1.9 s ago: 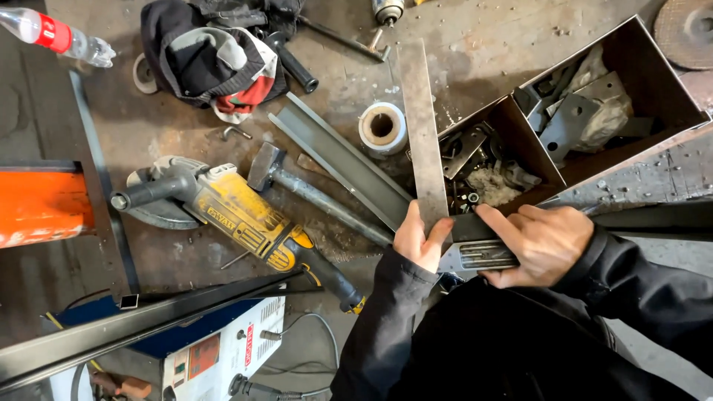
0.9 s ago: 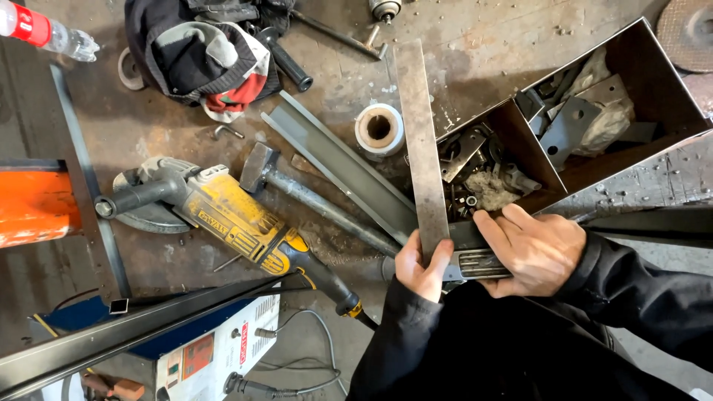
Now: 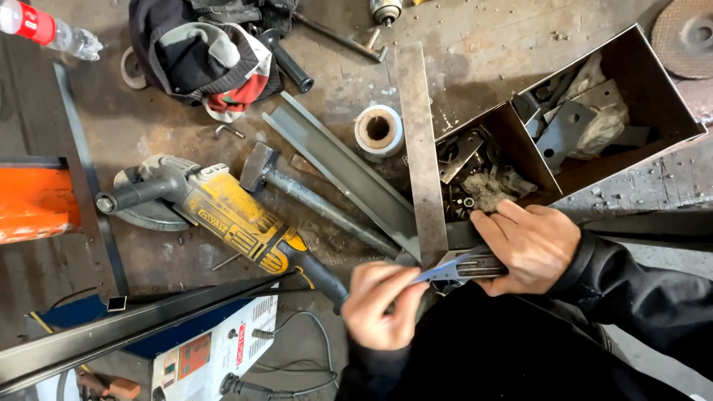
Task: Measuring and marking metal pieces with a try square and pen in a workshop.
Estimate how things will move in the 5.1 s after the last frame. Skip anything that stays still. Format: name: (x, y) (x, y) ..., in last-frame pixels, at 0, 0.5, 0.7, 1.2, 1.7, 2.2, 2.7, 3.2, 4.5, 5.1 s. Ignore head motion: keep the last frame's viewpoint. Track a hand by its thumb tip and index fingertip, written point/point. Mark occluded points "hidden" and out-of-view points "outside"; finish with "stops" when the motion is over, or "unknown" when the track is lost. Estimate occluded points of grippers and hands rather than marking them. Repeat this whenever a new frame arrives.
blue ballpoint pen: (438, 268) (346, 279) (360, 266) (437, 224) (435, 228) (425, 231) (430, 222) (430, 213) (439, 216) (441, 196)
left hand: (423, 286)/(417, 273) (349, 289)/(353, 271) (381, 274)/(381, 260) (451, 235)/(448, 217) (450, 240)/(449, 233) (436, 239)/(439, 232) (438, 231)/(440, 224) (439, 224)/(440, 214) (448, 229)/(445, 219) (450, 214)/(445, 202)

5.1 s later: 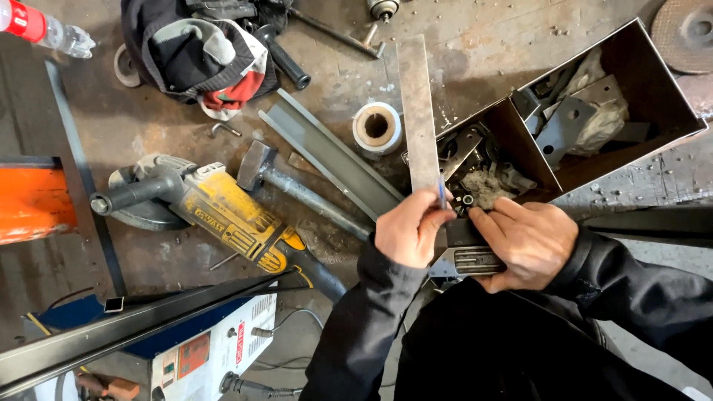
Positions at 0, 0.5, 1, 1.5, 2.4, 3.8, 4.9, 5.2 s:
metal try square: (423, 160) (423, 159) (422, 160) (422, 162) (425, 161) (331, 259) (292, 372) (298, 377)
blue ballpoint pen: (442, 196) (441, 185) (442, 208) (439, 207) (409, 241) outside outside outside
small dark flat metal piece: (463, 232) (463, 231) (462, 231) (461, 233) (469, 232) (443, 338) outside (427, 397)
left hand: (452, 214)/(447, 202) (455, 204)/(450, 195) (452, 216)/(461, 211) (450, 216)/(450, 214) (433, 241)/(428, 238) (367, 399)/(353, 361) outside outside
right hand: (483, 270)/(476, 203) (477, 276)/(478, 203) (478, 275)/(477, 203) (474, 276)/(476, 204) (471, 273)/(480, 205) (494, 331)/(484, 317) outside (472, 392)/(423, 361)

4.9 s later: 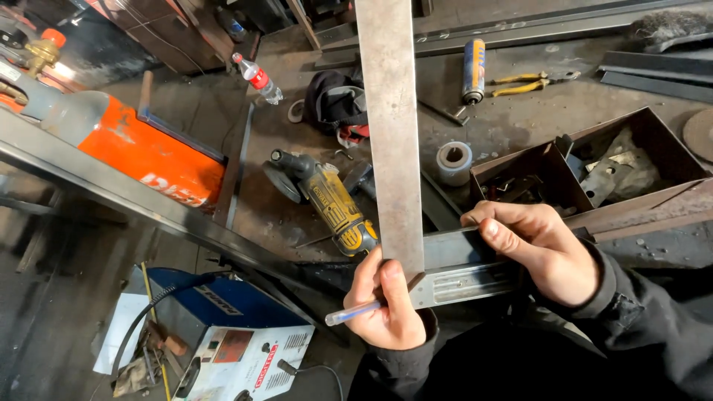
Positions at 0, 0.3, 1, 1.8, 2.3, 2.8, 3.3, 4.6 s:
metal try square: (396, 162) (398, 161) (399, 168) (411, 164) (441, 160) (496, 177) (476, 168) (545, 190)
blue ballpoint pen: (359, 311) (352, 316) (351, 297) (364, 279) (378, 278) (602, 160) (544, 250) (559, 239)
small dark flat metal piece: (456, 247) (453, 249) (448, 258) (454, 252) (478, 235) (495, 265) (482, 255) (537, 289)
left hand: (394, 268)/(390, 246) (389, 271)/(387, 250) (374, 284)/(393, 247) (398, 267)/(425, 257) (435, 266)/(444, 245) (453, 266)/(465, 267) (431, 261)/(444, 251) (493, 284)/(492, 300)
right hand: (484, 228)/(464, 240) (482, 233)/(454, 232) (475, 243)/(446, 240) (473, 247)/(451, 240) (400, 298)/(395, 258) (661, 173)/(621, 126) (500, 264)/(503, 260) (521, 252)/(550, 270)

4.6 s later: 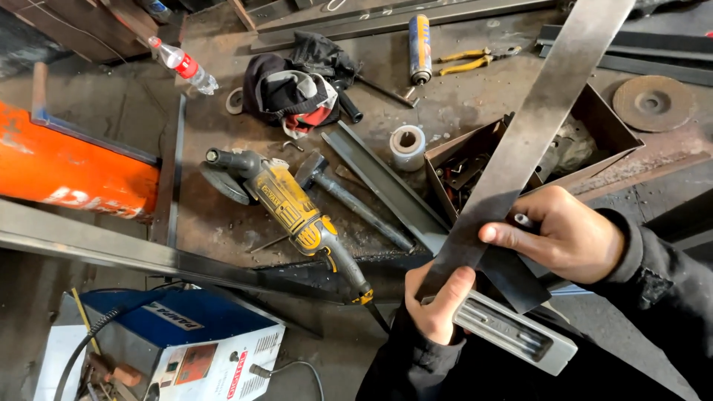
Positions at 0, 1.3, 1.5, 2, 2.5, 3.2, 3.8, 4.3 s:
metal try square: (508, 173) (467, 167) (462, 168) (448, 168) (449, 171) (446, 171) (434, 173) (440, 173)
blue ballpoint pen: (524, 222) (522, 303) (529, 301) (528, 292) (521, 293) (522, 300) (520, 294) (513, 296)
small dark flat metal piece: (507, 274) (472, 267) (471, 265) (468, 260) (462, 257) (461, 261) (458, 257) (454, 259)
left hand: (464, 276)/(465, 292) (423, 266)/(422, 270) (421, 264)/(421, 265) (421, 262)/(422, 255) (419, 264)/(411, 247) (409, 267)/(427, 245) (404, 264)/(422, 244) (409, 261)/(409, 243)
right hand: (488, 239)/(517, 253) (474, 346)/(483, 243) (483, 321)/(487, 243) (481, 315)/(486, 238) (467, 300)/(485, 229) (468, 306)/(480, 240) (467, 310)/(482, 240) (463, 307)/(479, 234)

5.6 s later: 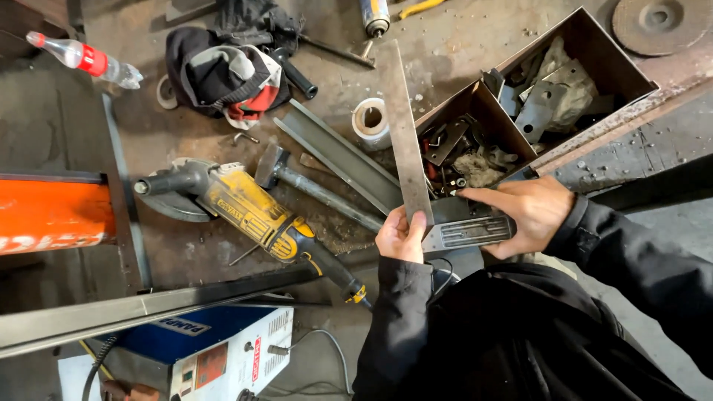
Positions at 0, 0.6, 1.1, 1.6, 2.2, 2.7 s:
metal try square: (409, 156) (412, 159) (421, 155) (424, 153) stops
blue ballpoint pen: hidden hidden (556, 203) (507, 198) (496, 211) (518, 200)
right hand: (494, 242)/(467, 186) (500, 254)/(471, 194) (609, 191)/(567, 172) (501, 204)/(489, 192) (486, 222)/(472, 197) (500, 207)/(495, 194)

